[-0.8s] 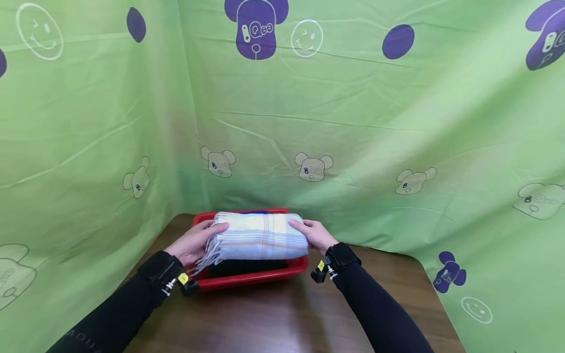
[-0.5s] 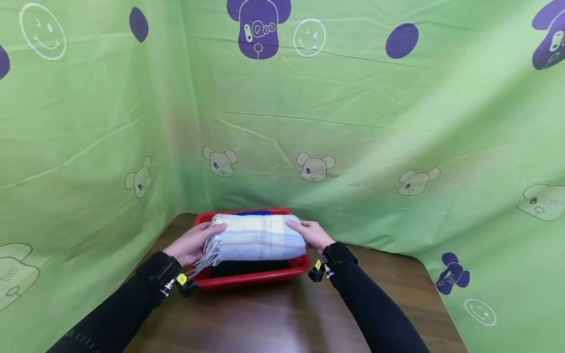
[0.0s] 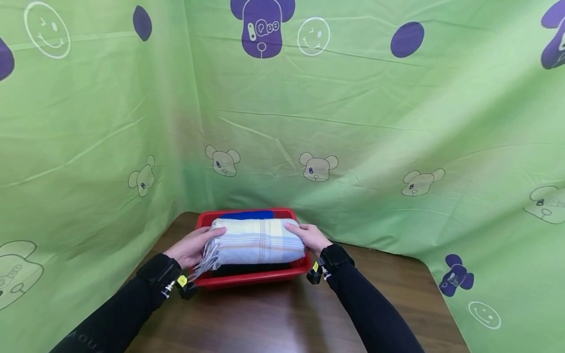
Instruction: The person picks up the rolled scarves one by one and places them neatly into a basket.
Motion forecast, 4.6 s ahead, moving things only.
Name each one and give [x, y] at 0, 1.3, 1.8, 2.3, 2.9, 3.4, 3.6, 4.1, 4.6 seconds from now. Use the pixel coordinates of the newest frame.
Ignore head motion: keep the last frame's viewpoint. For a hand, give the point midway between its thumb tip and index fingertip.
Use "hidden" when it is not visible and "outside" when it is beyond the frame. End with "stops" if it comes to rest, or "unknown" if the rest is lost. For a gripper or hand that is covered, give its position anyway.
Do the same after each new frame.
light blue plaid rolled scarf with fringe: [257, 241] [250, 246] [249, 247] [250, 250] stops
left hand: [228, 231] [225, 239] [224, 239] [223, 242] [226, 247] [216, 242] [214, 239] [215, 230] [228, 219]
right hand: [293, 230] [285, 233] [284, 234] [284, 238] [285, 238] [291, 233] [294, 231] [301, 223] [304, 219]

